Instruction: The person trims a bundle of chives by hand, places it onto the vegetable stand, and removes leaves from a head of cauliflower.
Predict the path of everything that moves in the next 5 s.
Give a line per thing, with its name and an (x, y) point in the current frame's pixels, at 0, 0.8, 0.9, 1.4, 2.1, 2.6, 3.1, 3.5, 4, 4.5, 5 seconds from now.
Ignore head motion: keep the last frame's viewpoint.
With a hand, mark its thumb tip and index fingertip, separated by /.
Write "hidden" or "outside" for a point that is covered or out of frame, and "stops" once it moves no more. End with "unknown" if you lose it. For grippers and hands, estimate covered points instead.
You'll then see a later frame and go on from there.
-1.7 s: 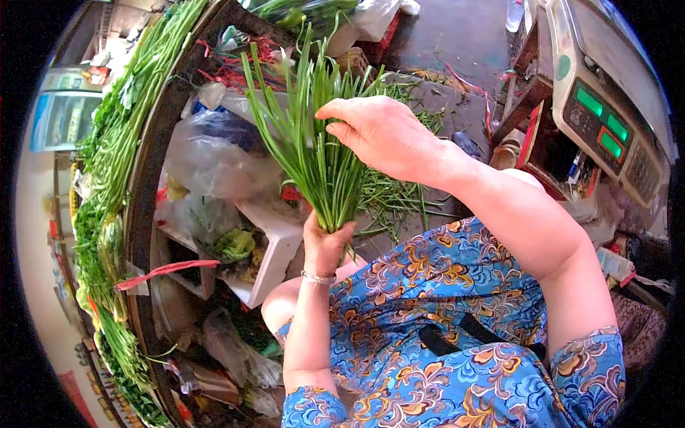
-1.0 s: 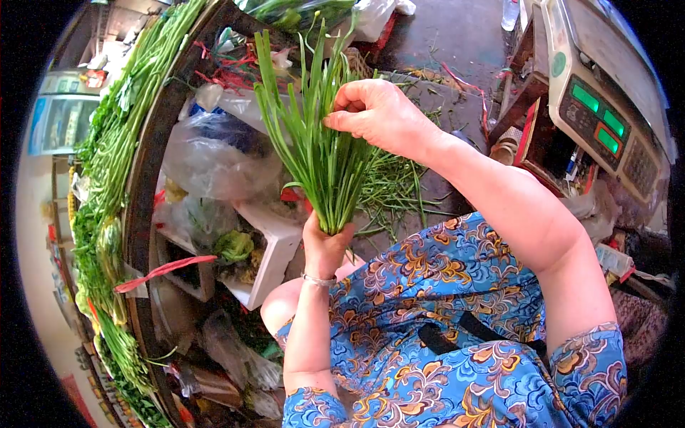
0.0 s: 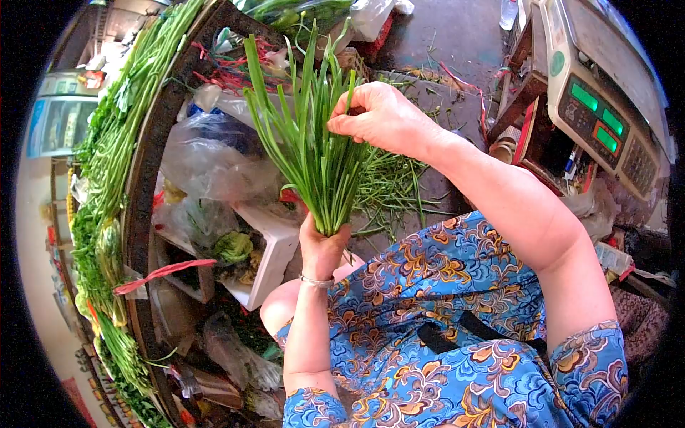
bundle of green chives: (319, 155) (316, 154) (317, 153) (324, 145) (341, 150) (344, 154) (344, 151) (344, 156) (339, 152) (358, 157) (359, 158)
left hand: (347, 224)/(339, 206) (347, 224)/(337, 206) (347, 225)/(338, 207) (352, 228)/(343, 211) (350, 236)/(347, 219) (349, 238)/(347, 223) (346, 235)/(343, 220) (344, 237)/(341, 219) (335, 233)/(331, 211) stops
right hand: (333, 124)/(339, 128) (335, 124)/(343, 129) (333, 123)/(340, 128) (364, 55)/(364, 60) (410, 45)/(417, 42) (414, 46)/(416, 43) (399, 52)/(413, 56) (409, 65)/(418, 61) (391, 45)/(397, 21) (354, 105)/(342, 79) (357, 92)/(357, 81)

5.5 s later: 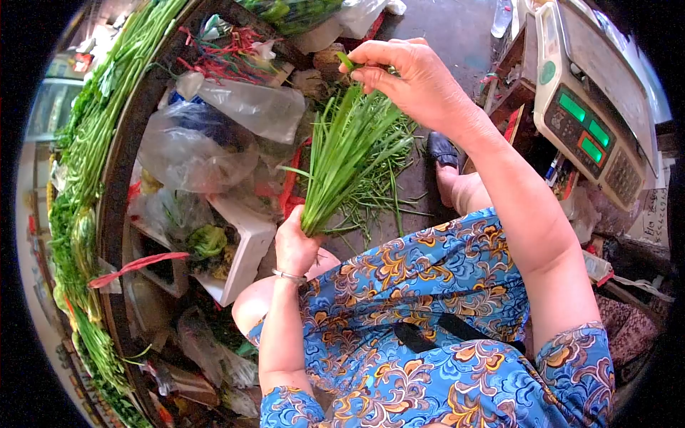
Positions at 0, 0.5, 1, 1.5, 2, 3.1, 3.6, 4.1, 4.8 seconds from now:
bundle of green chives: (342, 152) (330, 150) (333, 156) (334, 154) (327, 144) (258, 154) (270, 152) (291, 150) (293, 152)
left hand: (318, 231)/(314, 211) (310, 229)/(306, 209) (311, 222)/(304, 210) (308, 223)/(301, 211) (305, 220)/(298, 202) (298, 228)/(299, 202) (302, 233)/(301, 205) (317, 236)/(318, 210) (317, 243)/(317, 212)
right hand: (357, 79)/(351, 66) (383, 111)/(368, 112) (357, 131)/(352, 113) (363, 110)/(366, 100) (355, 78)/(356, 84) (350, 193)/(341, 187) (366, 189)/(351, 173) (334, 102)/(318, 89) (358, 62)/(355, 54)

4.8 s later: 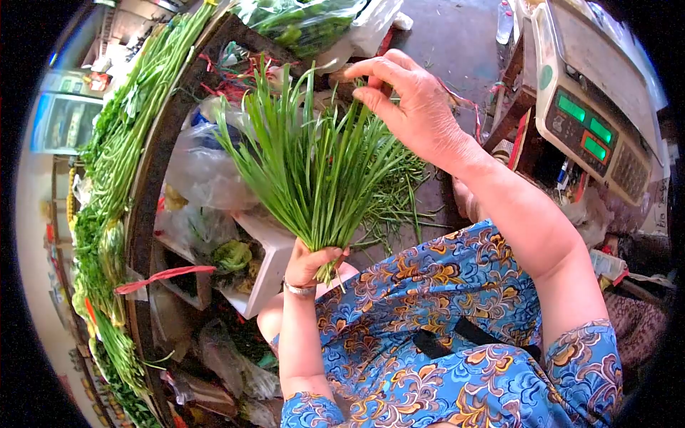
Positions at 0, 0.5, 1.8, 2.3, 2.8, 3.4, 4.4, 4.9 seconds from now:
bundle of green chives: (314, 171) (292, 174) (303, 173) (301, 174) (303, 177) (302, 180) (299, 180) (292, 177)
left hand: (338, 253)/(338, 225) (320, 248)/(320, 224) (334, 242)/(333, 216) (329, 241)/(331, 214) (340, 241)/(339, 218) (331, 235)/(331, 216) (334, 237)/(332, 217) (337, 241)/(331, 218)
right hand: (364, 89)/(361, 82) (386, 89)/(392, 72) (335, 153)/(327, 148) (329, 153)/(329, 148) (325, 169)/(323, 156) (340, 169)/(341, 162) (347, 178)/(328, 175) (321, 203)/(320, 188)

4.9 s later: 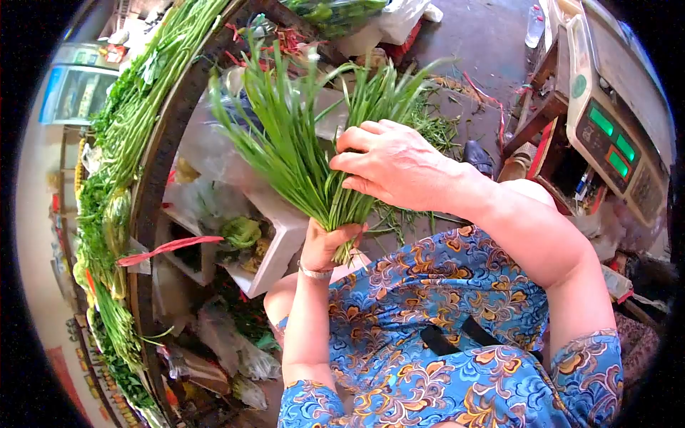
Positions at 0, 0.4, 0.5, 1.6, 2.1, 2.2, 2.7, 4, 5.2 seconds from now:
bundle of green chives: (319, 155) (317, 156) (318, 156) (318, 145) (326, 151) (327, 150) (331, 150) (323, 150) (308, 140)
left hand: (359, 227)/(353, 201) (354, 230)/(349, 196) (355, 230)/(351, 198) (362, 224)/(357, 208) (364, 225)/(360, 212) (364, 226)/(360, 213) (365, 230)/(363, 212) (361, 222)/(356, 210) (344, 214)/(333, 202)
right hand: (350, 185)/(350, 169) (356, 181)/(355, 171) (357, 181)/(358, 171) (346, 186)/(333, 164) (350, 152)/(349, 142) (353, 145)/(350, 135) (350, 151)/(351, 141) (364, 148)/(364, 138) (397, 162)/(402, 152)

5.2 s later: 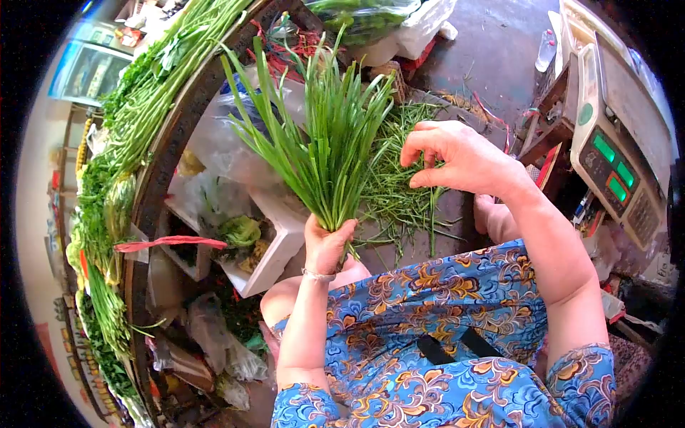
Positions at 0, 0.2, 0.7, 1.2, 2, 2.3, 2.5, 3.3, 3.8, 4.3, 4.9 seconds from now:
bundle of green chives: (324, 144) (326, 145) (329, 137) (365, 105) (338, 129) (337, 137) (333, 142) (365, 153) (361, 152) (362, 156) (342, 157)
left hand: (353, 221)/(343, 208) (357, 220)/(346, 208) (374, 222)/(365, 197) (377, 205)/(340, 173) (390, 219)/(385, 200) (376, 223)/(371, 211) (367, 222)/(363, 210) (380, 229)/(371, 216) (376, 231)/(370, 216) (377, 231)/(369, 215) (348, 222)/(338, 204)
right hand: (415, 173)/(420, 164) (410, 195)/(407, 181) (364, 218)/(338, 174) (343, 170)/(339, 151) (333, 209)/(324, 176) (335, 212)/(323, 186) (353, 221)/(347, 201) (358, 155)/(360, 142) (357, 156)/(356, 156) (365, 148)/(363, 144) (386, 136)/(389, 132)

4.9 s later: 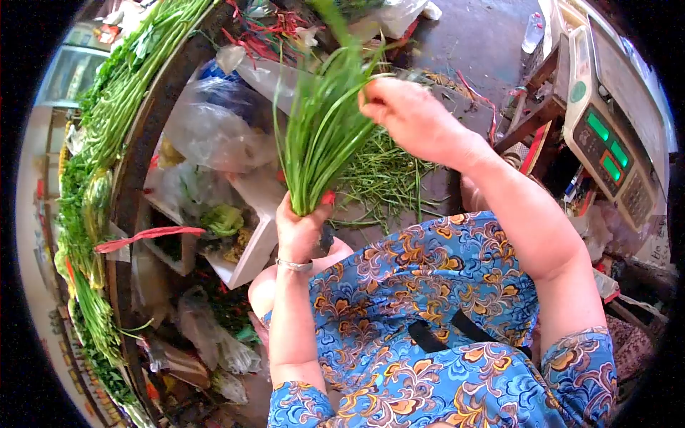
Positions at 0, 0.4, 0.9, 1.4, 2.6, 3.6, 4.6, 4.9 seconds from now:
bundle of green chives: (321, 134) (305, 129) (318, 131) (294, 135) (289, 136) (255, 131) (448, 1) hidden
left hand: (330, 202)/(319, 185) (320, 203)/(310, 191) (331, 207)/(324, 193) (331, 218)/(326, 202) (323, 216)/(323, 192) (306, 203)/(310, 180) (396, 224)/(421, 187) (417, 213)/(424, 178)
right hand: (367, 109)/(371, 105) (388, 105)/(402, 111) (374, 103)/(356, 89) (369, 159)/(341, 139) (371, 154)/(359, 141) (428, 80)/(428, 60) (423, 92)/(415, 62) unknown

